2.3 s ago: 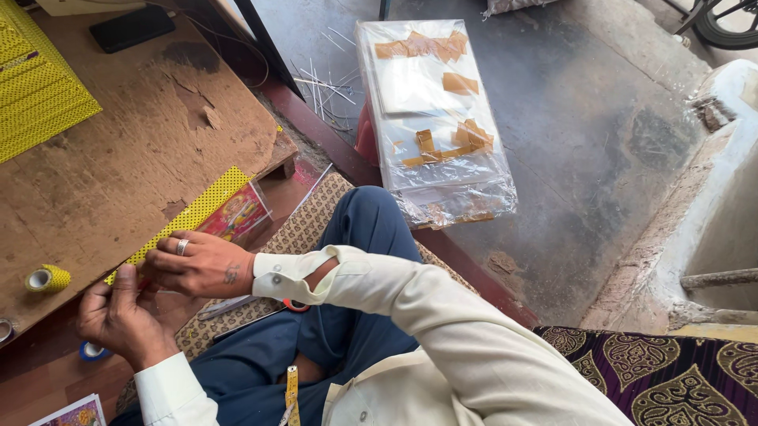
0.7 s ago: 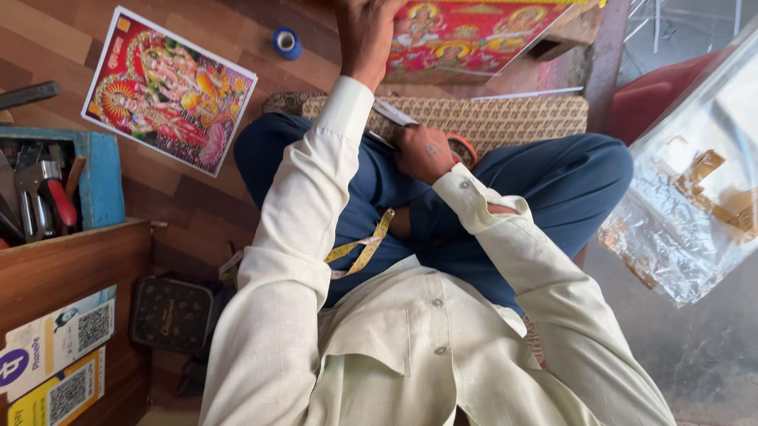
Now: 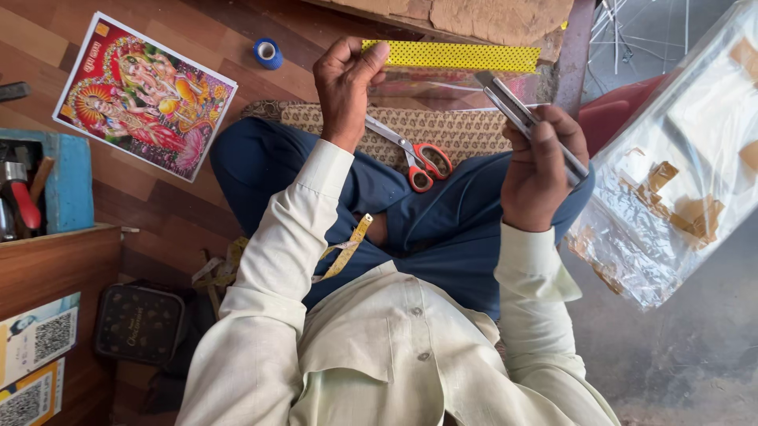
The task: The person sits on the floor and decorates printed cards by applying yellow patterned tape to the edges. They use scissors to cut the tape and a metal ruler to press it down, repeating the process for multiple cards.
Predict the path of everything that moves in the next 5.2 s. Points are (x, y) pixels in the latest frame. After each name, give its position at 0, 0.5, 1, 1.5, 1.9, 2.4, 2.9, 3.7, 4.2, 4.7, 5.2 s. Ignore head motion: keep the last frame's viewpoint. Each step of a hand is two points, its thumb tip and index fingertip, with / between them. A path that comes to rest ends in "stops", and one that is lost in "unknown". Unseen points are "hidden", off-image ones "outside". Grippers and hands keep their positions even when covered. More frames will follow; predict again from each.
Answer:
deity picture board with yellow taped edges: (450, 73) (448, 62) (447, 61) (444, 57) (444, 66) (447, 75) (444, 75) (441, 61) (444, 61) (423, 56) (429, 57)
metal stapler: (531, 125) (497, 105) (500, 100) (492, 74) (469, 119) (454, 122) (485, 96) (405, 181) stops
left hand: (380, 45)/(377, 61) (388, 15)/(386, 32) (390, 13)/(388, 35) (394, 17)/(392, 32) (396, 25)/(392, 47) (398, 38)/(392, 59) (396, 45)/(394, 61) (399, 24)/(392, 47) (408, 8)/(394, 21) (405, 2)/(398, 9) (414, 9)/outside
right hand: (550, 128)/(549, 113) (488, 108)/(501, 90) (490, 100)/(499, 88) (485, 74)/(493, 59) (470, 114)/(477, 109) (457, 123)/(453, 111) (487, 93)/(489, 79) (427, 48)/(448, 14) (445, 23)/(455, 25) (430, 43)/(423, 20) (440, 48)/(433, 43)

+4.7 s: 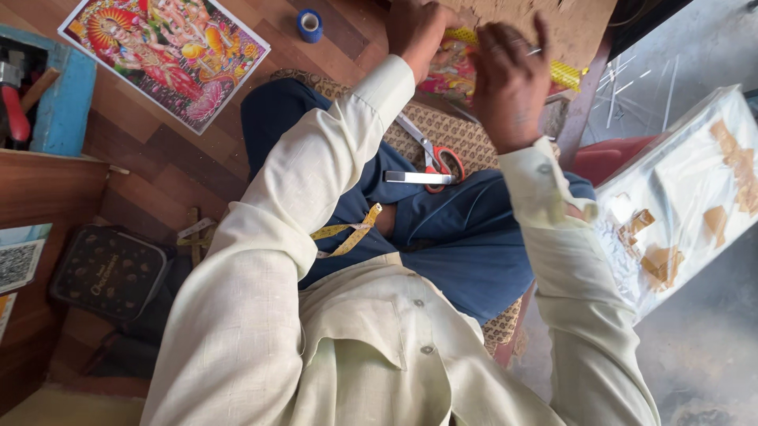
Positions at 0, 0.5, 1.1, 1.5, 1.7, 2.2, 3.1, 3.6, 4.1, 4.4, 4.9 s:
deity picture board with yellow taped edges: (464, 66) (468, 68) (505, 97) (489, 92) (489, 89) (491, 85) (458, 72) (458, 72) (444, 66) (487, 68) (515, 87)
left hand: (457, 12)/(447, 18) (468, 21)/(463, 6) (516, 88)/(500, 59) (519, 59)/(501, 45) (518, 57)/(503, 40) (536, 20)/outside (423, 36)/(444, 24) (447, 42)/(455, 14) (432, 23)/(438, 10) (458, 44)/(462, 35) (485, 53)/(499, 32)
right hand: (478, 55)/(480, 31) (479, 63)/(473, 57) (548, 87)/(553, 96) (553, 77)/(558, 87) (556, 72)/(556, 80) (517, 71)/(523, 59) (533, 98)/(534, 87) (498, 66)/(500, 57) (499, 62)/(507, 50) (455, 102)/(463, 84) (425, 101)/(441, 95)

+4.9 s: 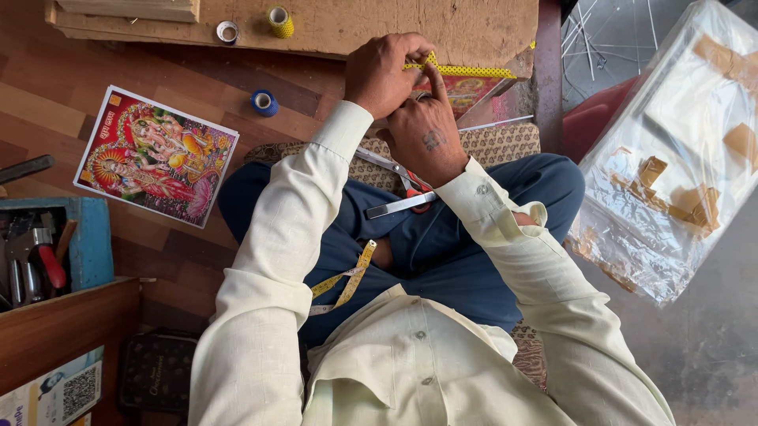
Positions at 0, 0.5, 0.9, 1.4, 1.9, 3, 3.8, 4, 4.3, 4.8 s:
deity picture board with yellow taped edges: (462, 90) (459, 87) (458, 87) (435, 82) (420, 94) (368, 105) (411, 108) (437, 102) (430, 123) (419, 112)
left hand: (423, 70)/(428, 47) (413, 67)/(433, 48) (412, 69)/(432, 50) (423, 56)/(425, 36) (429, 52)/(416, 58) (366, 67)/(368, 63) (395, 95)/(394, 84) (410, 102)/(403, 91) (413, 108)/(422, 109) (395, 186)/(409, 168)
right hand: (382, 134)/(396, 122) (389, 142)/(404, 118) (397, 139)/(404, 113) (408, 110)/(416, 102) (428, 81)/(441, 50) (381, 85)/(379, 65) (434, 99)/(440, 87) (487, 138)/(465, 145) (526, 131)/(461, 135) (480, 139)/(481, 111)

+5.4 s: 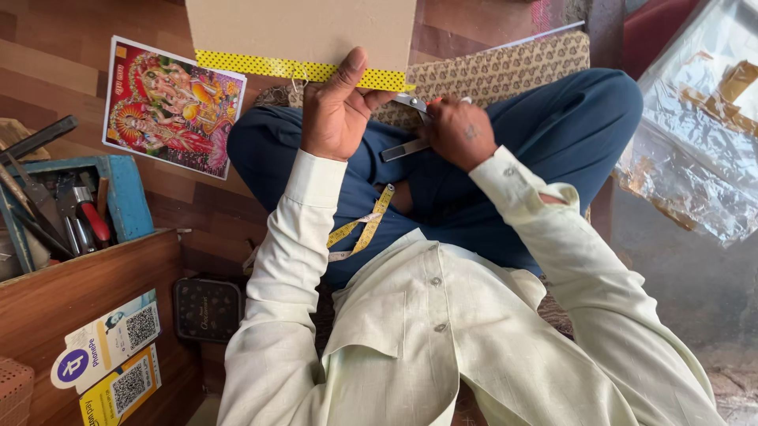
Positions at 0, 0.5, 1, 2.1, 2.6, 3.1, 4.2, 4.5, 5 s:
deity picture board with yellow taped edges: (302, 24) (313, 5) outside outside outside outside outside outside outside
metal stapler: (405, 149) (393, 197) (417, 167) stops
orange-handled scissors: (422, 109) (422, 108) (423, 101) (499, 97) (494, 100) (521, 77) (516, 102) (542, 69) (575, 37)
left hand: (353, 61)/(363, 45) (364, 51)/(374, 33) (360, 34)/(376, 17) (432, 18)/(441, 3) (440, 27)/(451, 18) (459, 47)/(468, 41) (468, 70)/(480, 64) (466, 85)/(479, 79) (457, 98)/(470, 89)
right hand: (423, 136)/(434, 122) (400, 173)/(403, 164) (429, 110)/(441, 83) (475, 159)/(449, 96) (448, 154)/(456, 103) (469, 137)/(472, 85) (471, 126)/(482, 81) (492, 114)/(501, 61) (502, 90)/(526, 28)

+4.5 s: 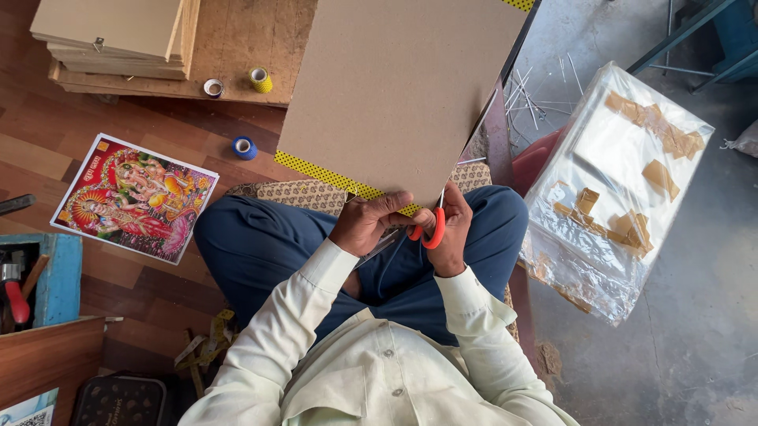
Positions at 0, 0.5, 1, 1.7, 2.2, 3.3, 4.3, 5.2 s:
deity picture board with yellow taped edges: (400, 89) (408, 95) (411, 101) (400, 124) (354, 122) (418, 74) (370, 104) (369, 112)
orange-handled scissors: (448, 183) (465, 166) (488, 155) (482, 166) (398, 236) (369, 212) stops
left hand: (400, 193)/(409, 190) (394, 203)/(404, 197) (389, 218)/(393, 217) (378, 237)/(380, 231) (346, 207)/(347, 196) (333, 122)/(286, 92) (323, 147)/(316, 138) (318, 145)/(308, 132)
right hand: (419, 213)/(424, 179) (424, 197)/(438, 160) (439, 179)/(451, 160) (437, 176)/(452, 173) (403, 239)/(424, 211) (420, 119)/(416, 108) (427, 140)/(439, 130) (424, 140)/(437, 132)

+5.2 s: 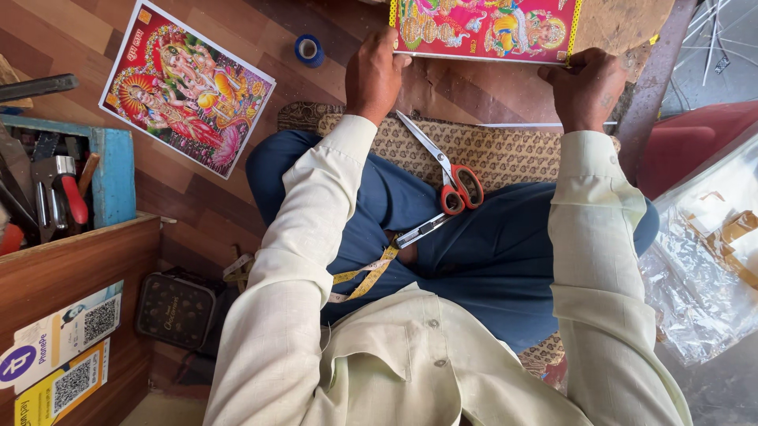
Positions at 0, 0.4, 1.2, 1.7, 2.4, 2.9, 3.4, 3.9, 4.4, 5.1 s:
deity picture board with yellow taped edges: (483, 19) (483, 19) (497, 29) (389, 85) (253, 146) (239, 233) (243, 251) (244, 247) (250, 264) (257, 266)
orange-handled scissors: (445, 166) (445, 166) (445, 166) (442, 147) (437, 211) (392, 223) (382, 223) (379, 221) (371, 212) (369, 207)
left hand: (403, 57)/(394, 37) (402, 58)/(389, 20) outside outside (155, 22)/(144, 9) (119, 131)/(135, 106) (149, 163)/(154, 122) (164, 157)/(164, 129) (189, 188)/(190, 150) (244, 201)/(228, 164)
right hand: (545, 74)/(568, 67) (547, 75)/(574, 54) (575, 98)/(603, 88) (443, 165)/(459, 146) (433, 280)/(442, 189) (400, 280)/(397, 206) (388, 294)/(386, 211) (380, 280)/(378, 206) (370, 281)/(371, 196) (361, 283)/(368, 203)

